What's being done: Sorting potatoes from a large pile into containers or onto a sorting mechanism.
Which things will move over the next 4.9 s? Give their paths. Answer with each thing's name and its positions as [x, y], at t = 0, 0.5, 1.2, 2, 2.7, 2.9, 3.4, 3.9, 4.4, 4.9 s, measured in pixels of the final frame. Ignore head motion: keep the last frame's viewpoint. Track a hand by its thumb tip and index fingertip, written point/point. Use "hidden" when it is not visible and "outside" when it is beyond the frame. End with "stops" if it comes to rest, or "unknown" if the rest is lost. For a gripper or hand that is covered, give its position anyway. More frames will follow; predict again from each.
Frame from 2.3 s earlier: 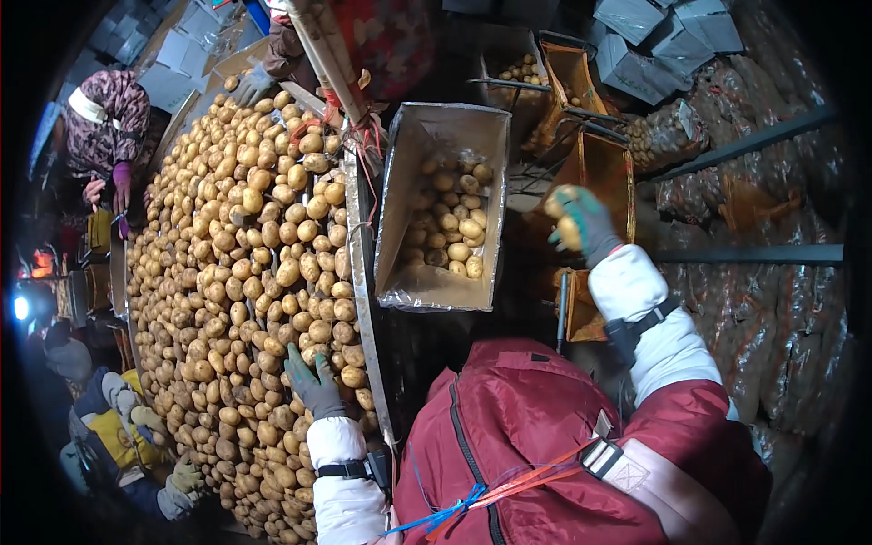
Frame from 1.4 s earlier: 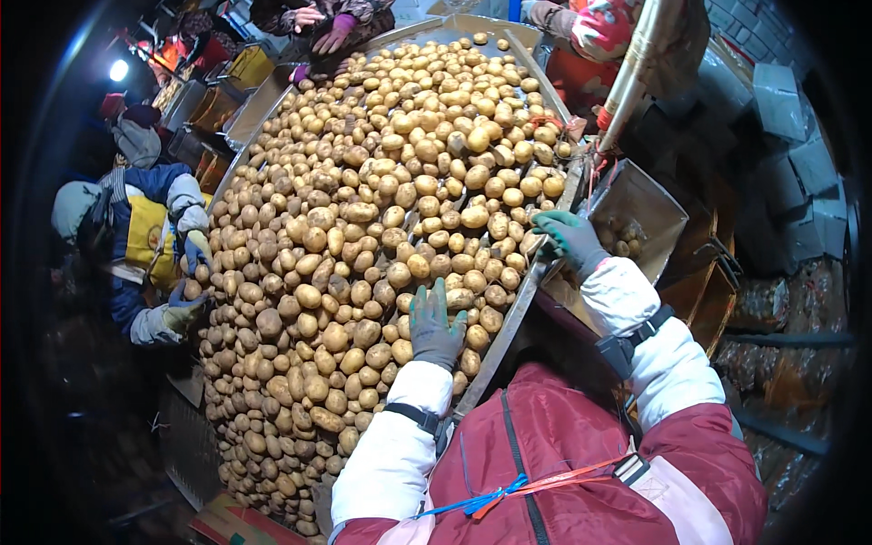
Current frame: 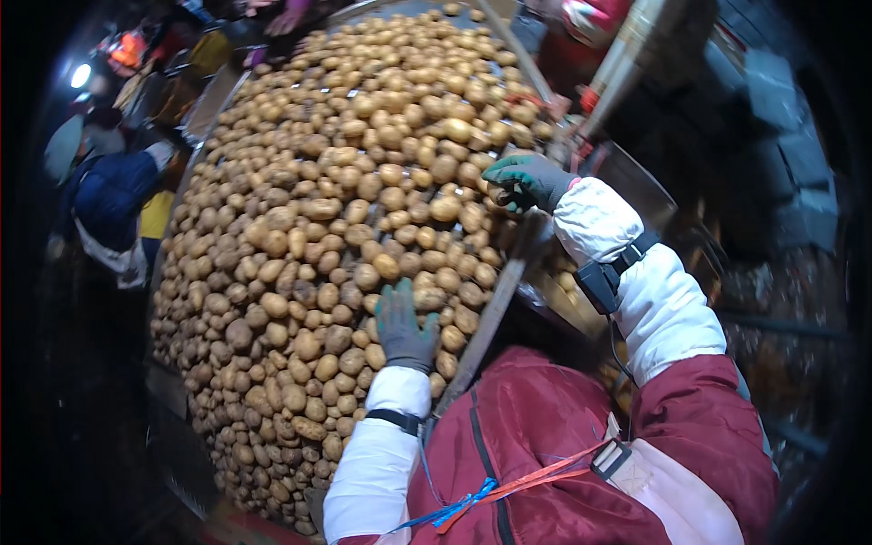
small yellow potato: [497, 193] [646, 339] hidden hidden hidden hidden hidden hidden hidden hidden
handful of potatoes: hidden hidden hidden [466, 133] [456, 129] [452, 143] [590, 219] hidden hidden hidden
right hand: [505, 179]/[497, 174] [649, 323]/[642, 323] [665, 341]/[660, 337] [496, 132]/[499, 125] [458, 131]/[456, 116] [450, 149]/[455, 131] [568, 204]/[563, 200] [522, 117]/[524, 110] [516, 127]/[522, 120] [456, 102]/[446, 95]

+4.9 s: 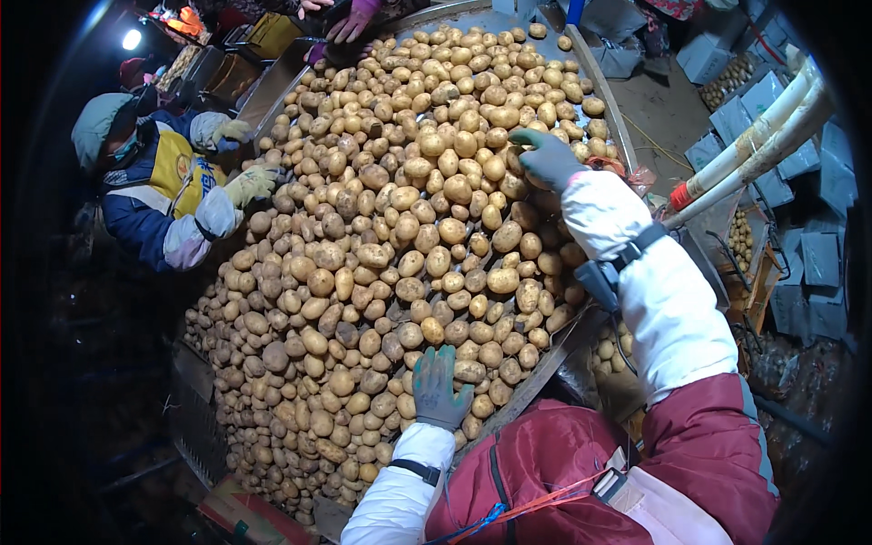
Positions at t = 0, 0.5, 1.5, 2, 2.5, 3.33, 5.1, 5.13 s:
pair of brown potatoes: [525, 163] [561, 216] hidden hidden hidden hidden hidden hidden
right hand: [527, 158]/[517, 144] [558, 232]/[544, 222] [517, 195]/[516, 172] [556, 137]/[545, 132] [541, 147]/[539, 138] [617, 260]/[614, 259] [617, 208]/[580, 213] [619, 218]/[582, 223]

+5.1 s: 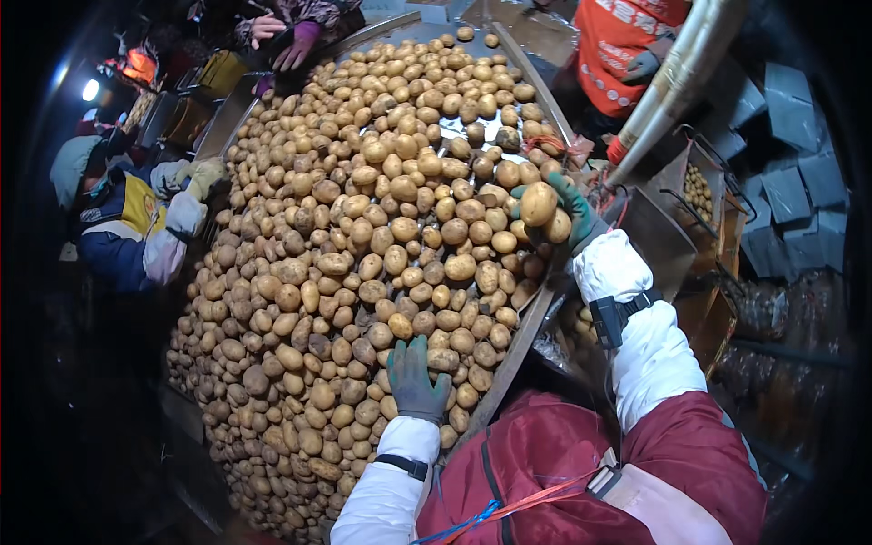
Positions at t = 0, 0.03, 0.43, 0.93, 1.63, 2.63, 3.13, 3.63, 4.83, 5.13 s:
large oval potato with smaller potato: [544, 210] [550, 216] [616, 281] [720, 325] hidden hidden hidden hidden hidden hidden
handful of yellow potatoes: hidden hidden hidden hidden hidden [427, 149] [388, 151] [452, 157] hidden hidden
right hand: [559, 174]/[525, 187] [563, 183]/[529, 197] [628, 253]/[604, 264] [741, 316]/[735, 314] [445, 172]/[444, 157] [421, 135]/[423, 133] [395, 152]/[385, 136] [429, 144]/[426, 141] [570, 252]/[561, 255] [427, 191]/[426, 183]

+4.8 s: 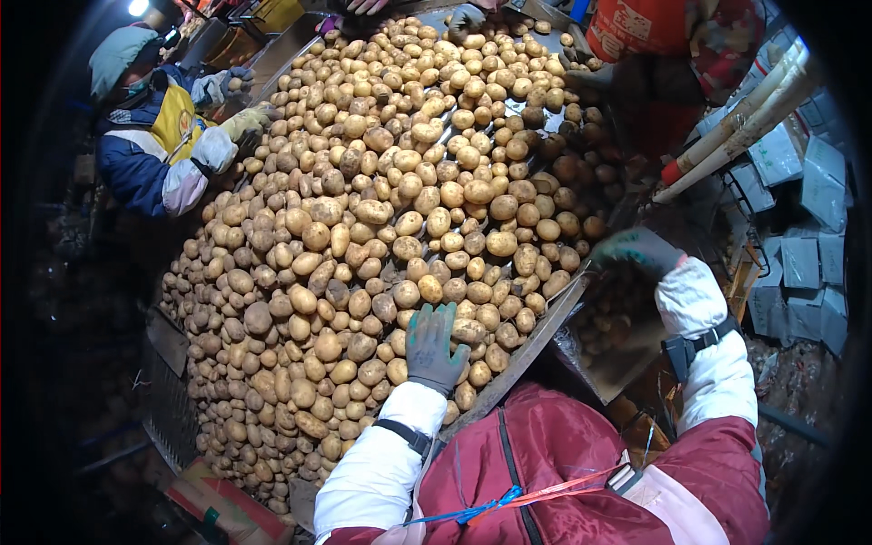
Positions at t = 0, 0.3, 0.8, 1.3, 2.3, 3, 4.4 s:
handful of oval potatoes: hidden hidden [483, 165] [504, 188] [645, 438] hidden hidden
right hand: [608, 254]/[598, 255] [482, 163]/[481, 156] [491, 149]/[477, 154] [492, 160]/[484, 175] [646, 423]/[639, 420] [554, 284]/[551, 269] [508, 223]/[503, 219]

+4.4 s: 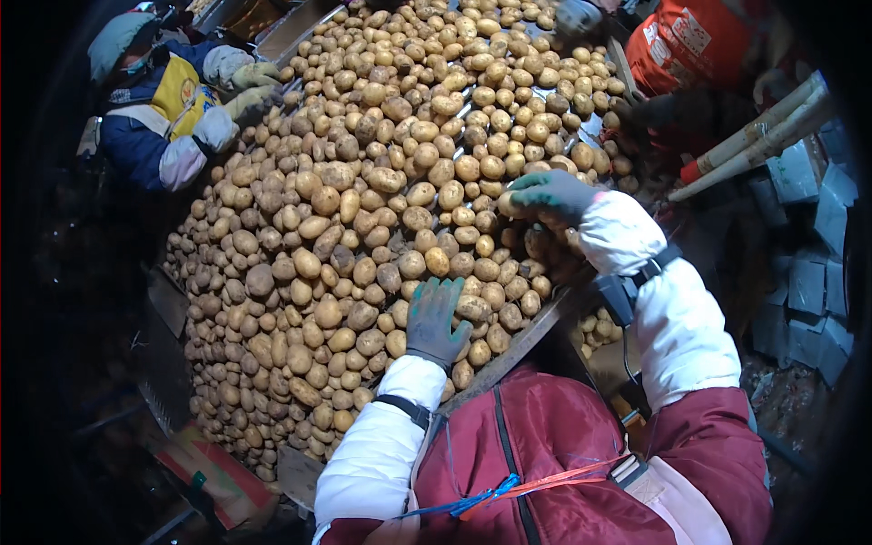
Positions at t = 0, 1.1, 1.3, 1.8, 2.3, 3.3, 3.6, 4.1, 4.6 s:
round golden potato: hidden hidden [576, 154] [566, 165] [591, 223] [629, 363] [638, 382] [687, 377] hidden
left hand: [467, 325]/[461, 280] [464, 327]/[458, 283] [466, 327]/[460, 283] [465, 328]/[459, 285] [465, 328]/[458, 284] [450, 310]/[448, 272] [447, 308]/[447, 270] [446, 306]/[447, 269] [461, 312]/[456, 274]
right hand: [520, 201]/[515, 197] [574, 154]/[581, 141] [572, 155]/[570, 139] [553, 170]/[547, 142] [511, 172]/[512, 159] [647, 331]/[614, 337] [655, 366]/[630, 356] [671, 383]/[689, 366] [668, 303]/[653, 292]

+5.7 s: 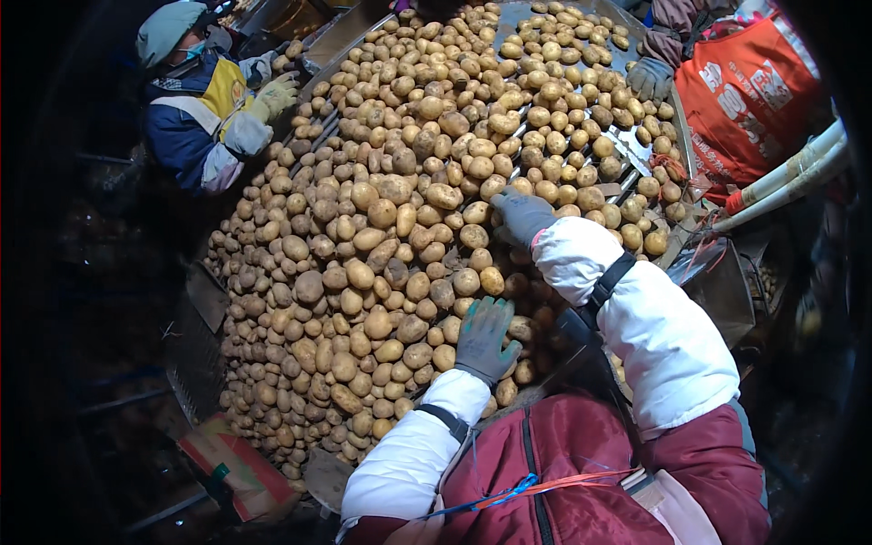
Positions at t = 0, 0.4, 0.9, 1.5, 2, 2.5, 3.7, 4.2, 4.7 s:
handful of brown potatoes: [500, 215] [508, 210] [438, 198] [647, 294] hidden hidden hidden hidden hidden
handful of small potatoes: hidden hidden hidden hidden hidden [562, 223] [554, 140] [586, 223] hidden
right hand: [503, 231]/[495, 206] [501, 196]/[497, 196] [440, 210]/[440, 180] [652, 304]/[646, 284] [571, 222]/[573, 205] [559, 241]/[561, 209] [532, 126]/[542, 132] [578, 179]/[569, 195] [652, 319]/[649, 302]

